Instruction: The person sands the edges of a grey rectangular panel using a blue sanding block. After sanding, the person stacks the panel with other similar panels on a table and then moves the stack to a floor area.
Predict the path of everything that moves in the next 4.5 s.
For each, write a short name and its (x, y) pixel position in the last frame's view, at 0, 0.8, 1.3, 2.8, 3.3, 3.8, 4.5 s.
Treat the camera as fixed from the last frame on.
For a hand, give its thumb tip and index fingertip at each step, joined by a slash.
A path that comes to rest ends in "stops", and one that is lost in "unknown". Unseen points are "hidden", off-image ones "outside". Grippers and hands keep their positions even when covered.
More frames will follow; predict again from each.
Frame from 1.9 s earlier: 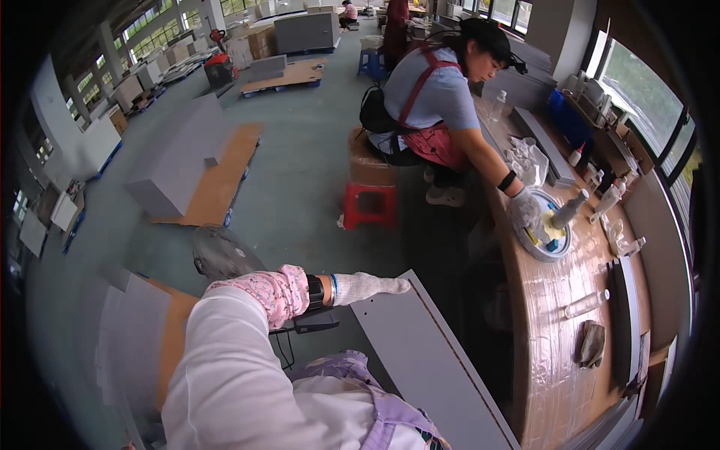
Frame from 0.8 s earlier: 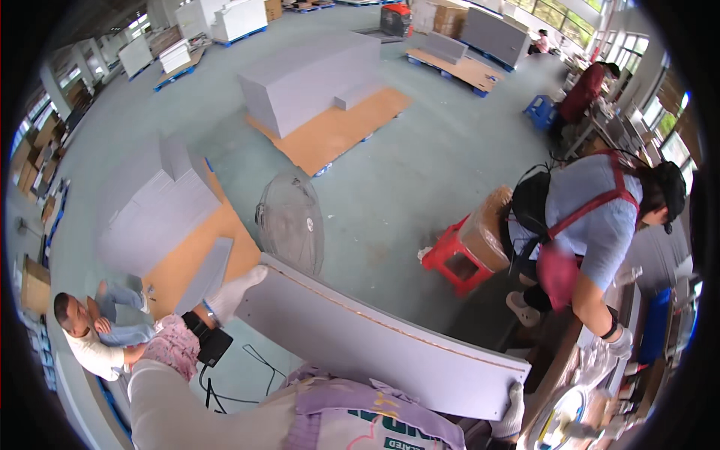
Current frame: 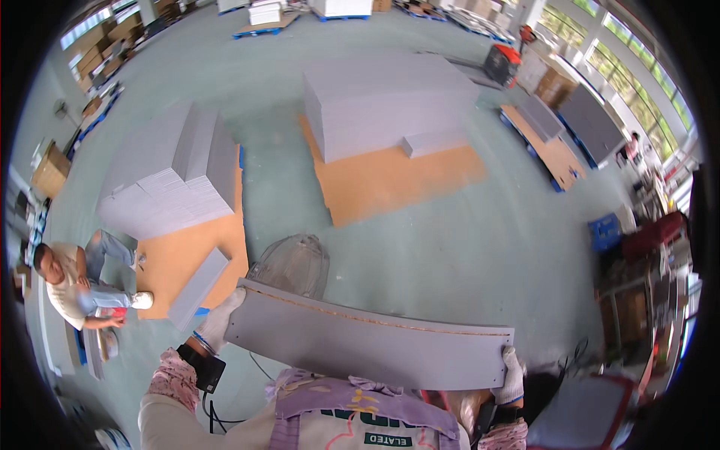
stack of grey rectangular panels: (369, 346) (396, 170) (368, 162) stops
left hand: (239, 290)/(255, 294) (297, 175)/(301, 181) (303, 168)/(306, 175) (314, 164)/(314, 169) (321, 163)/(318, 168) (309, 180)/(303, 175) (318, 176)/(323, 180)
right hand: (509, 349)/(495, 345) (464, 150)/(457, 160) (415, 146)/(412, 152) (409, 156)/(403, 168) (406, 153)/(402, 163) (406, 151)/(403, 155) (412, 151)/(408, 158)

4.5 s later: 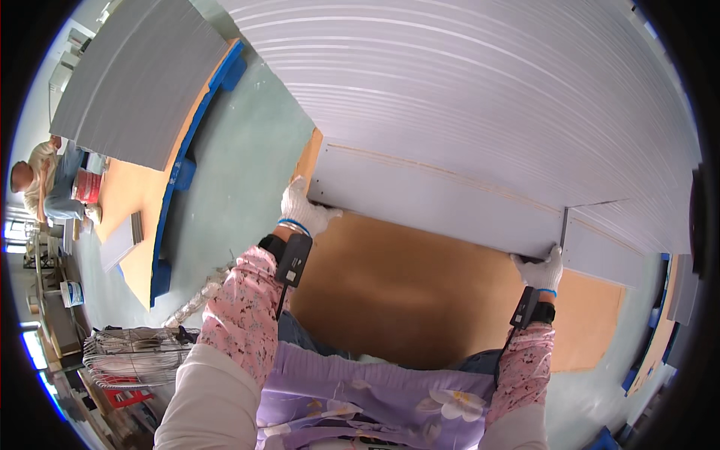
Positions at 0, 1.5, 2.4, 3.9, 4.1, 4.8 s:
stack of grey rectangular panels: (441, 200) (442, 203) (440, 203) (449, 201) (447, 196) (452, 190)
left hand: (300, 178)/(322, 182) (296, 155)/(303, 173) (296, 157)/(301, 180) (313, 160)/(318, 191) (319, 164)/(323, 188) (349, 167)/(353, 197)
right hand: (557, 242)/(540, 240) (562, 254)/(543, 250) (562, 252)/(549, 254) (557, 243)/(536, 245) (562, 243)/(544, 242) (529, 212)/(510, 215)

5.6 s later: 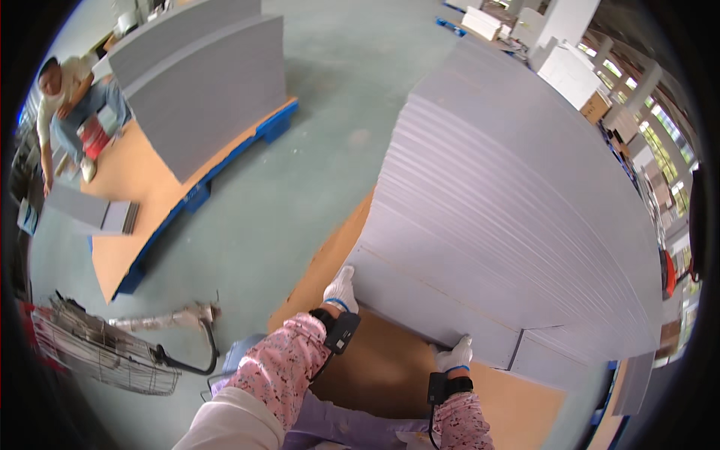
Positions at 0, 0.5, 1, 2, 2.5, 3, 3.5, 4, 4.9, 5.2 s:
stack of grey rectangular panels: (433, 304) (439, 310) (432, 312) (435, 371) (435, 371) (435, 371) hidden hidden hidden hidden
left hand: (354, 285)/(352, 273) (358, 279)/(355, 280) (352, 274)/(348, 295) unknown
right hand: (471, 335)/(457, 334) (483, 341)/(466, 339) (474, 338)/(453, 346) (569, 426)/(573, 416) (532, 415)/(502, 430) outside unknown

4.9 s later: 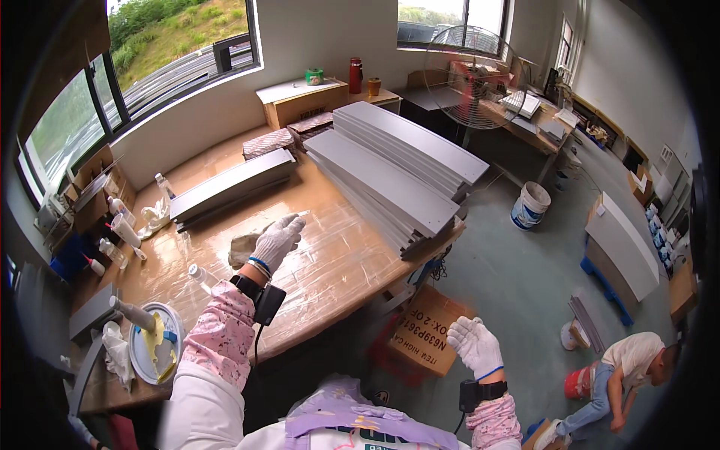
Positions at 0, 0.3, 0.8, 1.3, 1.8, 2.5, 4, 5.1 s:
stack of grey rectangular panels: (382, 182) (382, 182) (380, 169) (370, 171) (374, 173) (379, 184) (392, 219) (477, 374)
left hand: (298, 220)/(298, 221) (320, 167)/(315, 175) (333, 148)/(315, 151) (327, 133)/(314, 142) (332, 133)/(324, 145) (329, 144)/(330, 153) (319, 158)/(317, 172) (486, 226)/(480, 251)
right hand: (477, 320)/(472, 322) (466, 251)/(457, 249) (444, 219)/(439, 229) (440, 224)/(445, 238) (438, 256)/(454, 237) (466, 294)/(478, 249) (484, 267)/(471, 268) (512, 432)/(501, 423)

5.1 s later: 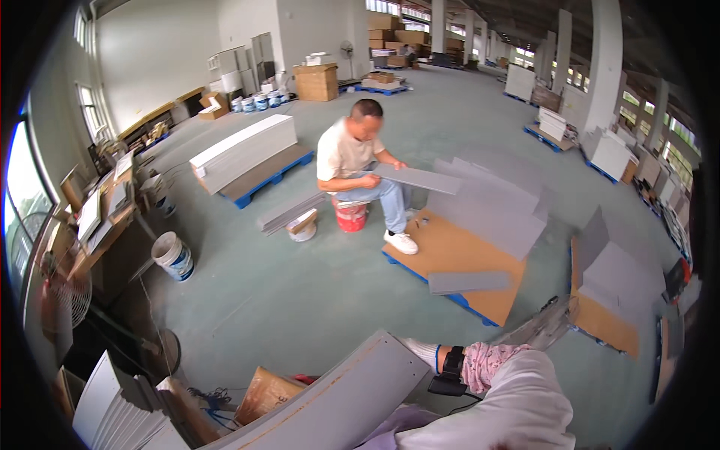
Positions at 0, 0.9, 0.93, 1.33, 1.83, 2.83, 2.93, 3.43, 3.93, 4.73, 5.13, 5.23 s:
stack of grey rectangular panels: (315, 411) (469, 433) (473, 434) (546, 424) (604, 394) (630, 332) (629, 326) (606, 309) (595, 298) (591, 298) (602, 291) (603, 290)
left hand: (158, 393)/(186, 393) (354, 329)/(372, 341) (363, 329)/(381, 342) (479, 338)/(480, 350) (580, 314)/(573, 331) unknown
right hand: (391, 333)/(379, 348) (566, 418)/(542, 426) (569, 420)/(545, 428) (599, 429)/(585, 431) (619, 426)/(617, 423) (657, 347)/(656, 346) (657, 336)/(655, 336) (636, 311)/(632, 311) (619, 302)/(617, 302) (625, 305)/(618, 310) (619, 302)/(609, 309) (621, 300)/(611, 305)

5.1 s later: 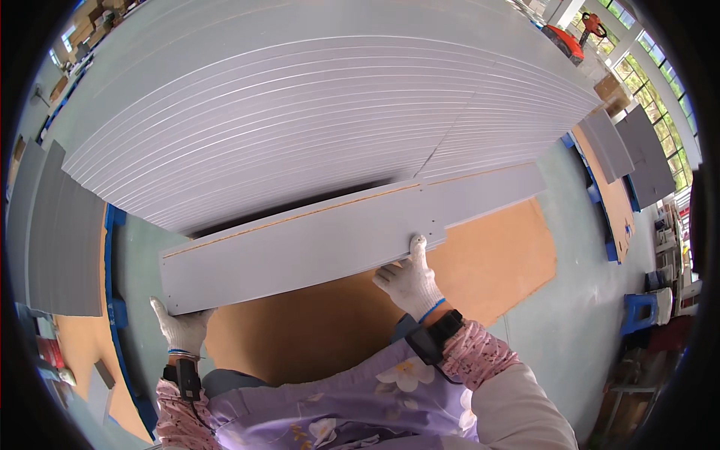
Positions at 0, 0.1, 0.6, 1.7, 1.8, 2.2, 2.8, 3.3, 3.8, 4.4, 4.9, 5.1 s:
stack of grey rectangular panels: (304, 245) (303, 242) (299, 231) (307, 224) (308, 225) (303, 224) (311, 230) (296, 235) (289, 227) (298, 217) (301, 223) (305, 226)
left hand: (151, 298)/(182, 281) (150, 292)/(180, 274) (152, 271)/(178, 277) (149, 255)/(176, 255) (149, 255)/(177, 256) (153, 251)/(181, 249) (161, 251)/(187, 252) (168, 258)/(181, 255) (185, 262)/(185, 253) (180, 256)/(206, 267) (178, 258)/(209, 270) (183, 254)/(209, 261)
right hand: (415, 235)/(391, 251) (418, 227)/(390, 238) (404, 217)/(385, 232) (398, 223)/(385, 229) (400, 224)/(385, 230) (438, 218)/(443, 216) (439, 222)/(433, 181) (442, 212)/(438, 179) (446, 178)/(436, 187) (458, 185)/(436, 201) (455, 195)/(428, 200) (450, 197)/(420, 216)

